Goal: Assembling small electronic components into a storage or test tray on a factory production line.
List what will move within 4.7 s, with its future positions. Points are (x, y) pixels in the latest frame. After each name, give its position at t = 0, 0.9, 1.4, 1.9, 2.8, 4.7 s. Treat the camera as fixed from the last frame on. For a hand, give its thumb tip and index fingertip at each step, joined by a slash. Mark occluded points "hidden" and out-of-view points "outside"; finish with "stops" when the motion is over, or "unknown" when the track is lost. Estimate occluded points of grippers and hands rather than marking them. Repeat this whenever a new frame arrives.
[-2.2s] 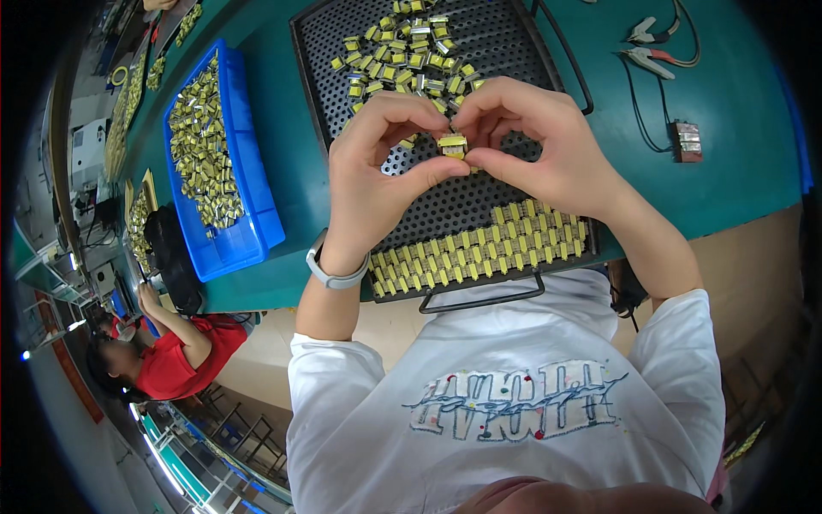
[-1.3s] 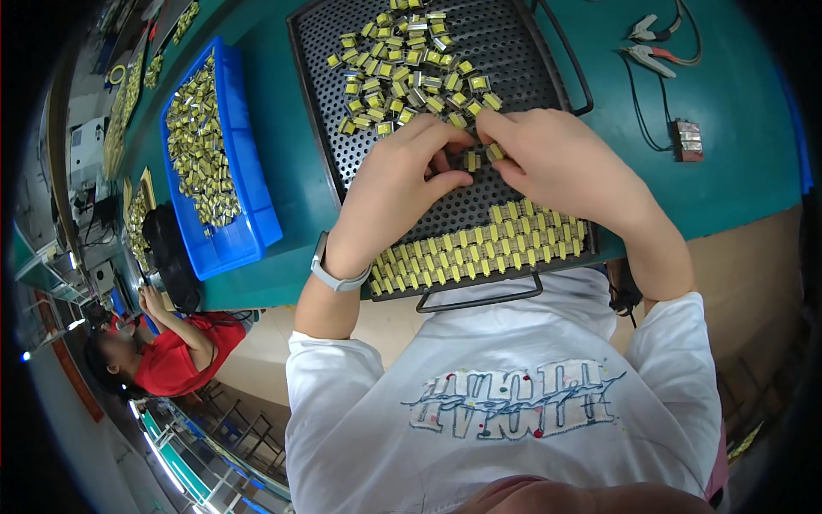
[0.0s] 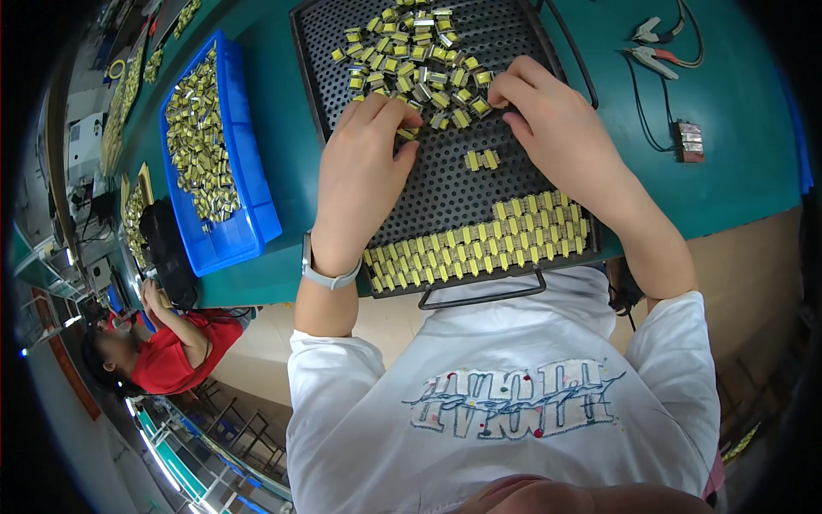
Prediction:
small yellow transformer: (498, 103) (473, 130) (474, 123) (470, 130) (459, 131) (466, 135)
left hand: (408, 145)/(410, 124) (459, 151)/(457, 119) (451, 140)/(442, 101) (452, 142)/(446, 107) (457, 148)/(454, 112) (450, 142)/(451, 119)
right hand: (510, 117)/(501, 95) (487, 143)/(463, 107) (488, 141)/(469, 108) (486, 139)/(471, 114) (478, 145)/(476, 135) (482, 147)/(478, 132)

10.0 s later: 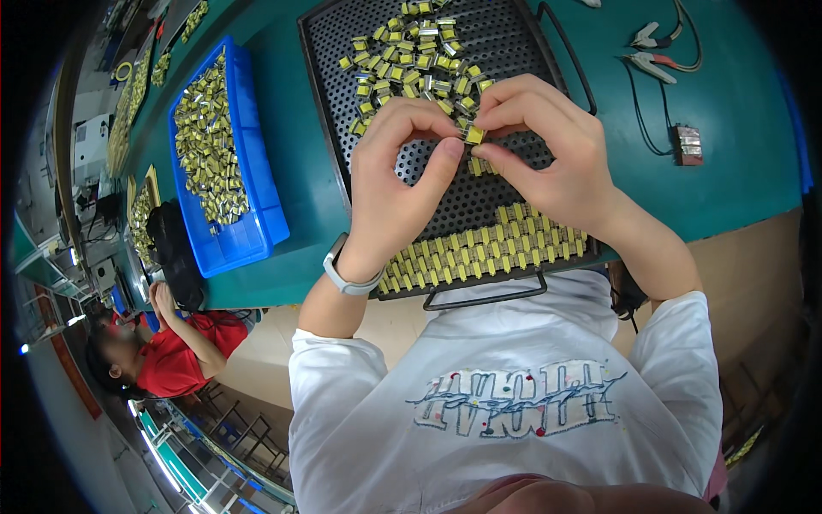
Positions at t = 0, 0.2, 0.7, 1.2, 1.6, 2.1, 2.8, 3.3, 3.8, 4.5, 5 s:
small yellow transformer: (475, 166) (475, 166) (475, 166) (475, 166) (475, 166) (475, 166) (473, 165) (471, 165) (464, 188) (464, 203) (470, 218)
small yellow transformer: (474, 135) (473, 139) (476, 139) (476, 138) (473, 145) (473, 145) (480, 130) (483, 143) (480, 176) (477, 200) (481, 207)
small yellow transformer: hidden hidden hidden hidden hidden hidden hidden hidden hidden (451, 209) (458, 225)
left hand: (458, 146)/(448, 134) (453, 149)/(444, 140) (440, 143)/(436, 134) (457, 150)/(445, 139) (449, 138)/(443, 128) (450, 138)/(453, 124) (483, 192)/(478, 161) (464, 181)/(460, 160) (454, 190)/(451, 174) (455, 204)/(450, 191) (461, 221)/(458, 208)

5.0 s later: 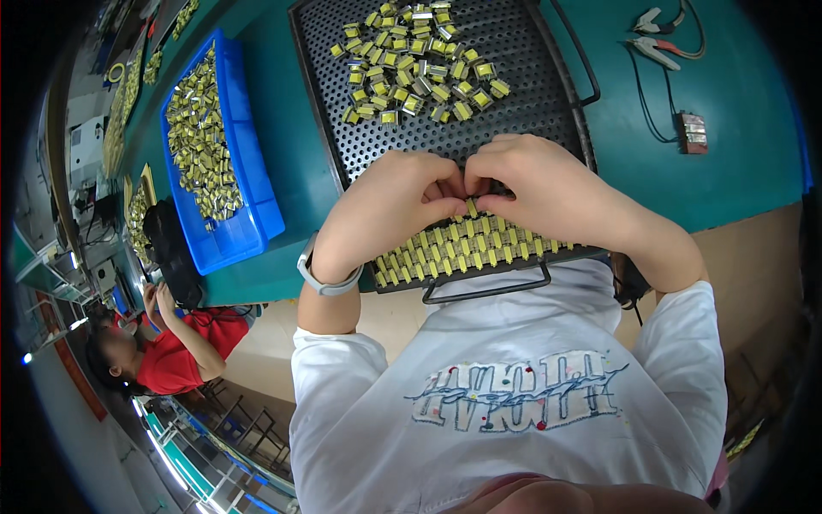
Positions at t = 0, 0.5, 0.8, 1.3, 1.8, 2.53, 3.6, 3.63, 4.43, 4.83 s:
small yellow transformer: (441, 114) (441, 114) (441, 114) (440, 123) (453, 120) (458, 141) (454, 136) (454, 136) (456, 139) (443, 130)
left hand: (460, 210)/(457, 197) (460, 212)/(463, 199) (455, 193)/(454, 184) (439, 141)/(439, 115) (446, 134)/(433, 101) (452, 150)/(446, 116) (447, 153)/(448, 112) (448, 153)/(449, 112) (450, 155)/(453, 110) (442, 147)/(444, 115)
right hand: (486, 207)/(484, 192) (488, 210)/(490, 200) (484, 184)/(479, 170) (495, 128)/(489, 105) (476, 139)/(467, 109) (473, 156)/(465, 135) (472, 151)/(475, 121) (473, 150)/(476, 122) (472, 149)/(480, 124) (491, 139)/(486, 113)

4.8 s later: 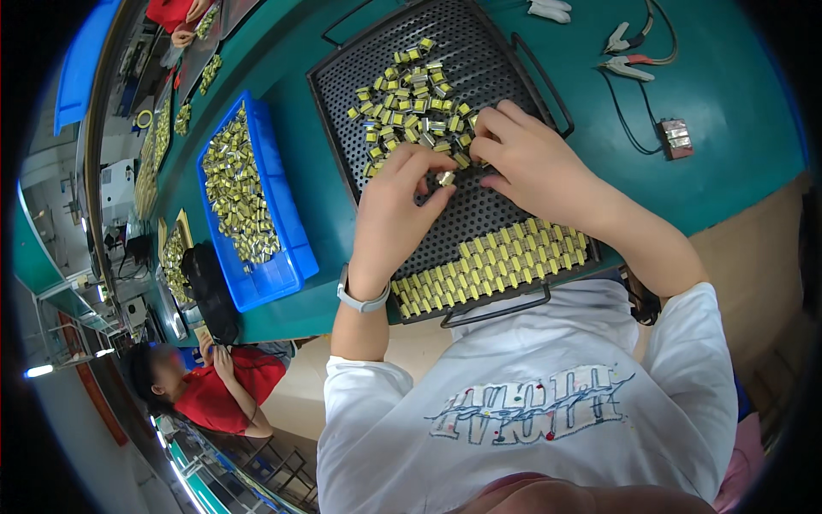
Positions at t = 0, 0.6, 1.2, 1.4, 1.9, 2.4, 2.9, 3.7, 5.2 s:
small yellow transformer: (446, 177) (463, 196) (463, 196) hidden hidden hidden hidden hidden hidden
small yellow transformer: hidden (479, 160) (465, 173) (466, 179) (466, 180) (461, 181) (462, 177) (465, 184) (479, 163)
left hand: (449, 191)/(447, 164) (459, 187)/(448, 168) (451, 182)/(453, 164) (459, 187)/(456, 168) (458, 189)/(455, 170) (457, 192)/(453, 169) (451, 187)/(450, 162) (448, 183)/(445, 172) (463, 201)/(463, 183)
right hand: (491, 180)/(483, 158) (487, 173)/(473, 155) (475, 188)/(465, 171) (473, 189)/(465, 177) (472, 190)/(467, 178) (473, 189)/(472, 176) (472, 193)/(471, 170) (471, 199)/(468, 174) (481, 176)/(470, 158)

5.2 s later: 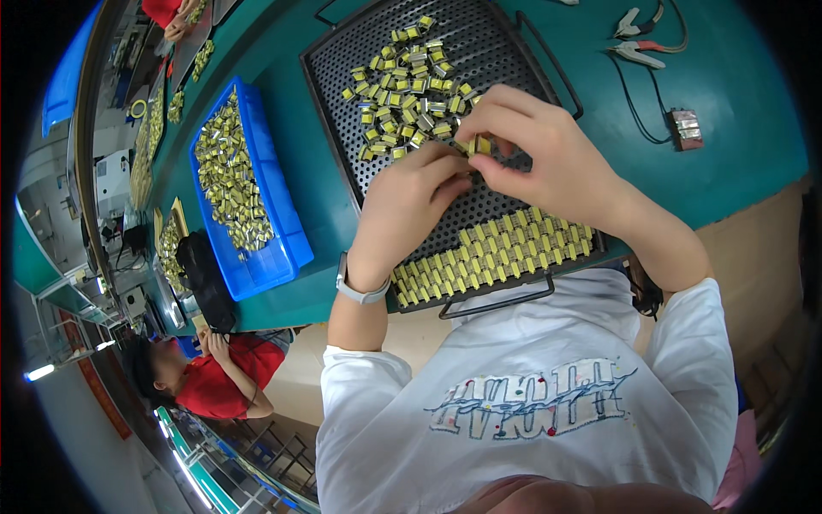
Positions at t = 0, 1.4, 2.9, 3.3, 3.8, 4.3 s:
left hand: (463, 185)/(463, 167) (434, 225)/(433, 219) (448, 236)/(455, 217) stops
right hand: (483, 160)/(471, 141) (447, 228)/(453, 219) (494, 239)/(463, 242) (491, 241)/(461, 242) (484, 246)/(464, 243) (462, 272)/(441, 264)

